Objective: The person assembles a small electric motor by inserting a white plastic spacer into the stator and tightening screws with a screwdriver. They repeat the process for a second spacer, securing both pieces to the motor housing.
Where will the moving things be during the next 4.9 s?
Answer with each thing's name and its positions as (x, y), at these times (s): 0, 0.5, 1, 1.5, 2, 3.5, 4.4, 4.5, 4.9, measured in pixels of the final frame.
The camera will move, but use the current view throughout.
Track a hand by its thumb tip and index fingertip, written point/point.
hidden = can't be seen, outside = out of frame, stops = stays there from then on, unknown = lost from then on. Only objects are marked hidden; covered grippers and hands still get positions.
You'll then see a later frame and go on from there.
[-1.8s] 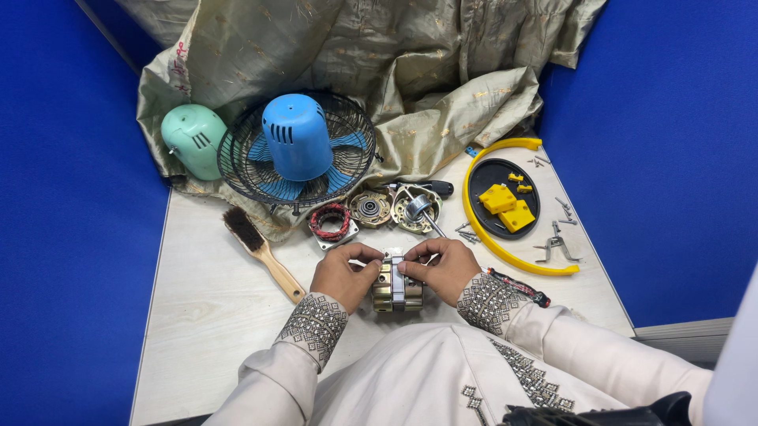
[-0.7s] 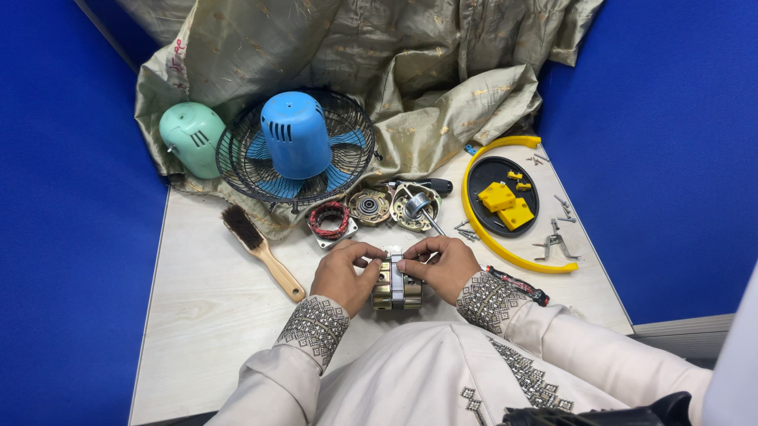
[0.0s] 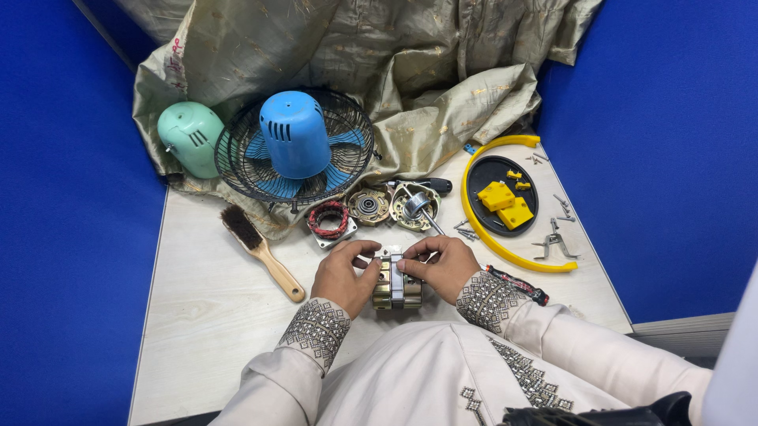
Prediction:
left hand: (377, 263)/(377, 251) (379, 263)/(381, 255) (375, 260)/(378, 258) (381, 258)/(376, 260) (380, 256)/(379, 258) (387, 251)/(378, 253) (379, 258)/(377, 257) (379, 258)/(377, 260) (384, 254)/(382, 256)

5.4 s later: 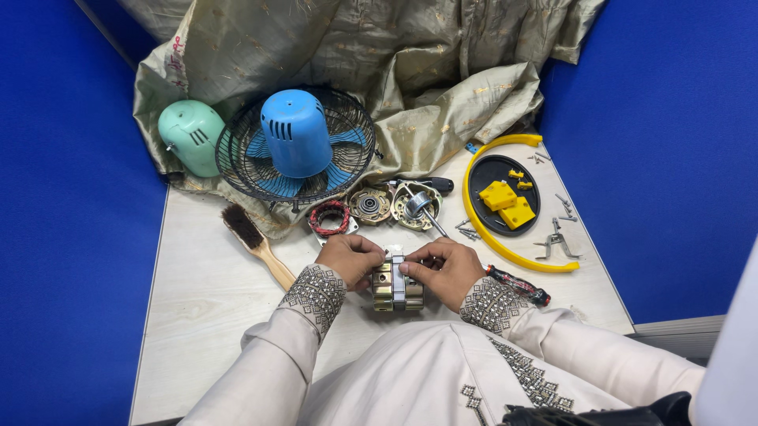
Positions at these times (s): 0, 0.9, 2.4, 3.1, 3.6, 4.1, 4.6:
black and red handled screwdriver: (502, 276) (502, 276) (502, 276) (502, 276) (502, 276) (486, 267) (494, 271)
left hand: (383, 256)/(381, 259) (377, 265)/(378, 242) (377, 267)/(381, 263) (375, 269)/(381, 265) (380, 268)/(383, 236) (395, 269)/(387, 244) (396, 270)/(385, 251)
right hand: (403, 271)/(409, 262) (402, 270)/(409, 262) (403, 269)/(408, 262) (403, 269)/(408, 261) (404, 268)/(409, 260) (474, 272)/(477, 259) (498, 289)/(497, 264)

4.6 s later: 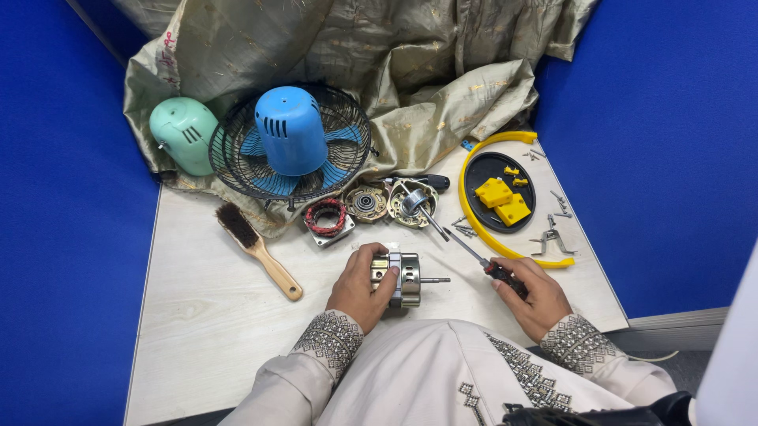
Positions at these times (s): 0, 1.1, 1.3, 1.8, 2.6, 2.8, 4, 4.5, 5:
black and red handled screwdriver: (491, 269) (477, 263) (477, 262) (475, 261) (474, 258) (473, 257) (472, 258) (473, 262) (471, 288)
right hand: (496, 287)/(494, 262) (507, 262)/(502, 255) (508, 262)/(502, 255) (504, 272)/(496, 253) (511, 251)/(509, 245) (514, 242)/(505, 247) (500, 260)/(501, 260) (491, 277)/(498, 267) (488, 281)/(482, 308)

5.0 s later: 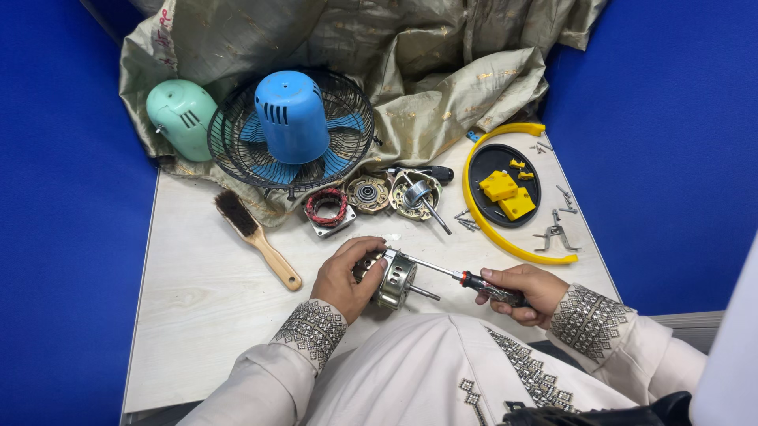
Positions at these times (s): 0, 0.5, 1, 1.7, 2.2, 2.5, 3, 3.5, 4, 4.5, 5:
black and red handled screwdriver: (470, 280) (461, 278) (459, 284) (457, 287) (452, 288) (454, 292) (454, 286) (454, 288) (457, 280) stops
left hand: (382, 263)/(382, 247) (377, 255)/(377, 240) (378, 249)/(379, 239) (376, 249)/(377, 236) (376, 247)/(377, 236) (375, 250)/(378, 238) (375, 247)/(371, 231) (375, 246)/(375, 233) (376, 243)/(375, 232) (373, 241)/(373, 228) (389, 248)/(369, 222)
right hand: (488, 273)/(480, 301) (476, 296)/(475, 276) (468, 307)/(463, 275) (463, 296)/(451, 288) (462, 300)/(458, 293) (460, 289)/(449, 299) (459, 304)/(463, 288) (458, 288)/(450, 300) (461, 299)/(463, 274) (465, 277)/(461, 284) (465, 298)/(462, 286)

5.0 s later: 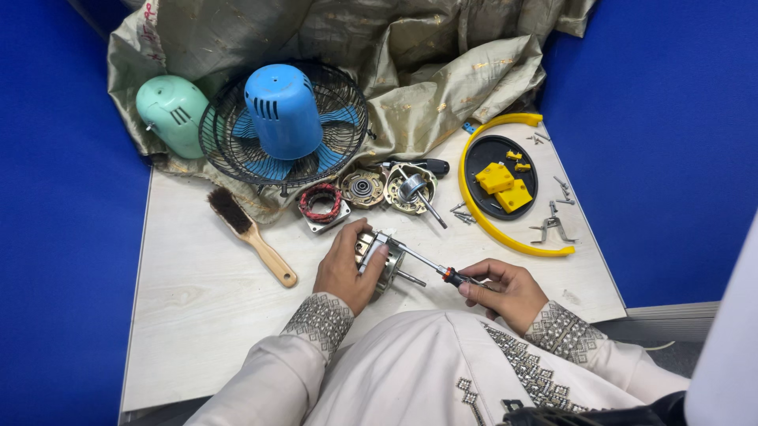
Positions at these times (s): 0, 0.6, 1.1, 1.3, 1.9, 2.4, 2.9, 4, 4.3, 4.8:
assembled metal electric motor: (378, 260) (376, 258) (375, 260) (374, 260) (376, 260) (374, 257) (373, 256) (375, 241) (368, 245) (366, 253)
black and red handled screwdriver: (452, 277) (454, 271) (450, 278) (447, 284) (449, 279) (445, 281) (445, 277) (473, 269) stops
left hand: (385, 246)/(365, 219) (400, 267)/(368, 232) (394, 269)/(369, 232) (393, 269)/(369, 233) (394, 271)/(371, 231) (392, 265)/(368, 229) (391, 270)/(367, 216) (393, 257)/(357, 199) (386, 264)/(338, 213) (392, 260)/(348, 235)
right hand: (463, 294)/(460, 282) (459, 292)/(457, 264) (455, 287)/(451, 284) (462, 280)/(446, 297) (455, 287)/(455, 288) (456, 290)/(453, 287) (455, 278)/(448, 285) (483, 290)/(485, 263) stops

